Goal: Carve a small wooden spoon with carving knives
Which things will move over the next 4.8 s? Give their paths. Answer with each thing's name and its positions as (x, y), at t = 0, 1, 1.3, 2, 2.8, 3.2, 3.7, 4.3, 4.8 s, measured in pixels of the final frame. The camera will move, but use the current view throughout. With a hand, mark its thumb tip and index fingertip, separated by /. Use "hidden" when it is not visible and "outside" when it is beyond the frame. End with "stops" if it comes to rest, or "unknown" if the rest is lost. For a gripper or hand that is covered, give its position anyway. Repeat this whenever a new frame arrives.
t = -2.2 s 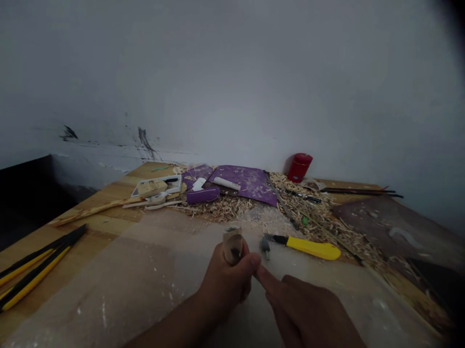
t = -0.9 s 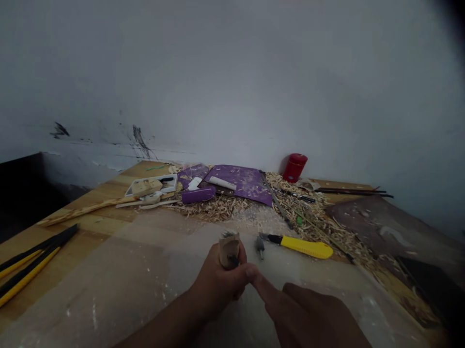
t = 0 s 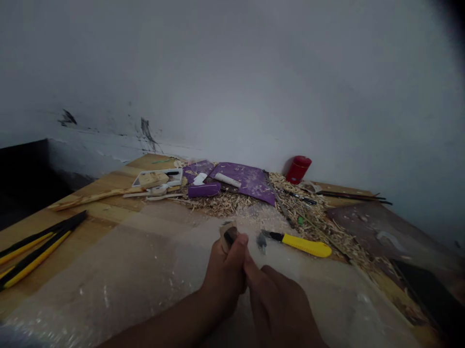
small wooden spoon: (228, 238) (236, 241) (230, 239) (237, 239) (233, 237) (235, 242) (228, 236) (236, 243) (229, 239)
wooden-handled carving knife: (231, 241) (240, 251) (234, 242) (241, 251) (238, 251) (237, 255) (230, 244) (239, 258) (229, 250)
left hand: (246, 234)/(242, 255) (261, 244)/(246, 257) (252, 238)/(243, 254) (261, 244)/(249, 257) (259, 253)/(243, 259) (263, 250)/(247, 263) (249, 239)/(242, 256) (263, 260)/(247, 262) (253, 243)/(243, 257)
right hand: (256, 285)/(242, 260) (273, 290)/(250, 265) (258, 287)/(243, 261) (274, 288)/(252, 266) (269, 285)/(247, 274) (271, 292)/(254, 295) (252, 283)/(236, 272) (271, 295)/(256, 302) (255, 294)/(238, 270)

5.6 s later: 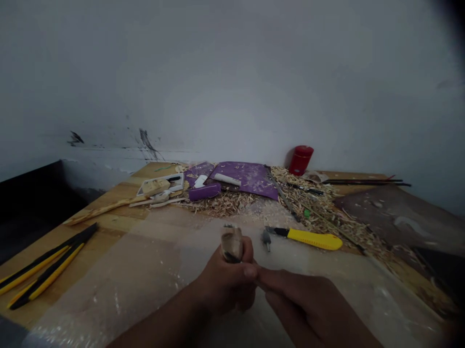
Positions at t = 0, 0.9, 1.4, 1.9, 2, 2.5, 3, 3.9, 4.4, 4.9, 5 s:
small wooden spoon: (232, 244) (226, 240) (224, 238) (226, 239) (226, 239) (226, 241) (224, 238) (226, 238) (226, 239) (233, 243) (233, 242)
wooden-handled carving knife: (234, 259) (226, 254) (224, 251) (247, 275) (247, 275) (226, 254) (224, 250) (244, 273) (235, 249) (236, 256) (236, 255)
left hand: (257, 268)/(244, 266) (249, 243)/(241, 258) (244, 240)/(241, 260) (245, 249)/(242, 261) (246, 252)/(242, 263) (247, 242)/(246, 265) (244, 239)/(242, 260) (240, 237)/(242, 258) (245, 250)/(244, 257) (255, 257)/(247, 261) (256, 253)/(248, 261)
right hand: (267, 295)/(242, 287) (258, 301)/(237, 274) (250, 295)/(232, 272) (257, 288)/(234, 269) (261, 291)/(236, 269) (257, 292)/(235, 278) (250, 293)/(232, 261) (250, 282)/(234, 262) (259, 286)/(239, 262) (269, 290)/(246, 290) (268, 289)/(250, 294)

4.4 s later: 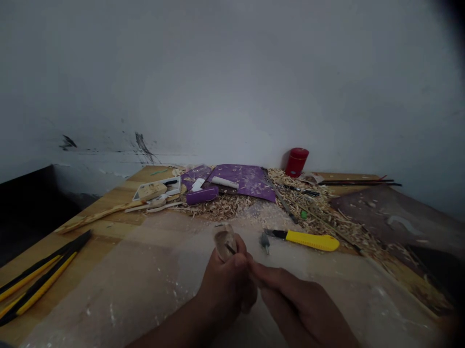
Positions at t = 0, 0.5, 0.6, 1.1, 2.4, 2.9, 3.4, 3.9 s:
wooden-handled carving knife: (234, 253) (235, 261) (235, 259) (225, 250) (231, 255) (227, 250) (256, 280) (226, 260)
left hand: (244, 255)/(243, 261) (255, 261)/(246, 265) (255, 256)/(247, 265) (241, 238)/(245, 268) (250, 251)/(243, 262) (245, 243)/(241, 265) (248, 257)/(245, 264) (251, 254)/(245, 272)
right hand: (259, 290)/(239, 266) (269, 294)/(246, 294) (268, 293)/(250, 299) (250, 294)/(234, 268) (262, 293)/(239, 278) (250, 288)/(235, 282) (264, 287)/(241, 269) (255, 297)/(246, 310)

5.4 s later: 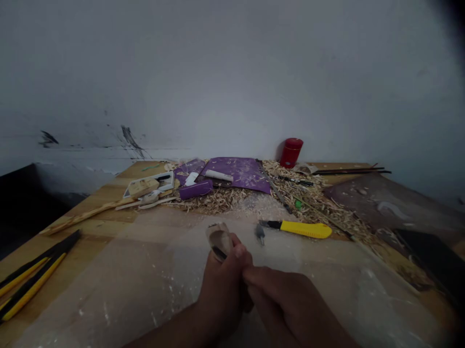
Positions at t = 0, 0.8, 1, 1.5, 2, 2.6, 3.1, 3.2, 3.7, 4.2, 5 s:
small wooden spoon: (220, 242) (223, 236) (226, 234) (233, 226) (244, 218) (259, 224) (260, 227) (253, 233) (255, 252) (238, 230) (221, 215)
wooden-handled carving knife: (220, 255) (241, 265) (241, 264) (247, 250) (268, 234) (282, 214) (291, 209) (293, 212) (285, 227) (275, 229) (243, 259)
left hand: (243, 243)/(239, 264) (233, 235)/(238, 256) (234, 237)/(238, 254) (246, 232)/(244, 246) (254, 225)/(248, 231) (267, 240)/(261, 240) (260, 244)/(255, 237) (259, 246)/(256, 240) (247, 253)/(251, 234) (242, 224)/(255, 233) (224, 218)/(230, 232)
right hand: (250, 285)/(246, 303) (245, 273)/(229, 254) (246, 270)/(231, 252) (254, 257)/(239, 239) (268, 234)/(261, 216) (268, 222)/(263, 214) (277, 217)/(272, 211) (279, 216)/(275, 209) (273, 239)/(267, 237) (268, 240)/(263, 243) (274, 282)/(245, 259)

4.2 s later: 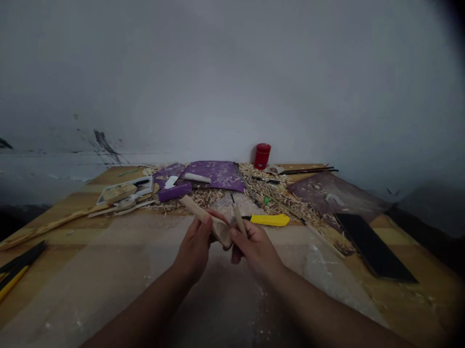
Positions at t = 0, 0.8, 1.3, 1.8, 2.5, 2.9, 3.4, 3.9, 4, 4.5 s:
small wooden spoon: (208, 221) (193, 211) (195, 217) (199, 218) (209, 221) (206, 229) (217, 249) (202, 226) (201, 225) (203, 219)
wooden-handled carving knife: (239, 218) (213, 246) (211, 250) (216, 246) (218, 249) (220, 247) (245, 215) (231, 225) (233, 224) (216, 230)
left hand: (211, 216)/(222, 223) (196, 212)/(202, 224) (194, 210)/(204, 225) (198, 211)/(207, 227) (209, 218)/(211, 239) (209, 217)/(211, 236) (214, 224)/(232, 234) (210, 224)/(215, 228) (210, 224)/(213, 229) (214, 230)/(211, 230)
right hand: (232, 227)/(230, 231) (238, 261)/(214, 246) (232, 263)/(213, 248) (237, 258)/(220, 244) (235, 257)/(223, 250) (236, 251)/(226, 247) (237, 224)/(238, 224) (228, 234)/(227, 237) (230, 237)/(226, 224) (238, 251)/(217, 234)

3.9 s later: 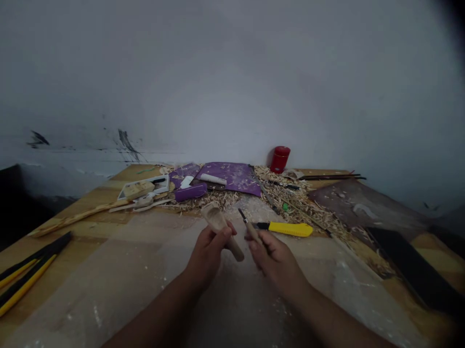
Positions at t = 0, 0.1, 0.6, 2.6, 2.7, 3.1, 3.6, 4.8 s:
wooden-handled carving knife: (253, 232) (255, 231) (236, 236) (232, 238) (230, 238) (235, 233) (233, 242) (233, 240)
left hand: (231, 229)/(235, 234) (230, 228)/(233, 234) (234, 235)/(231, 235) (241, 241)/(234, 243) stops
right hand: (249, 242)/(247, 244) (252, 245)/(247, 230) (261, 261)/(238, 240) (250, 262)/(233, 241) (248, 262)/(231, 241) (251, 251)/(234, 233) (255, 265)/(235, 243) (255, 264)/(234, 241)

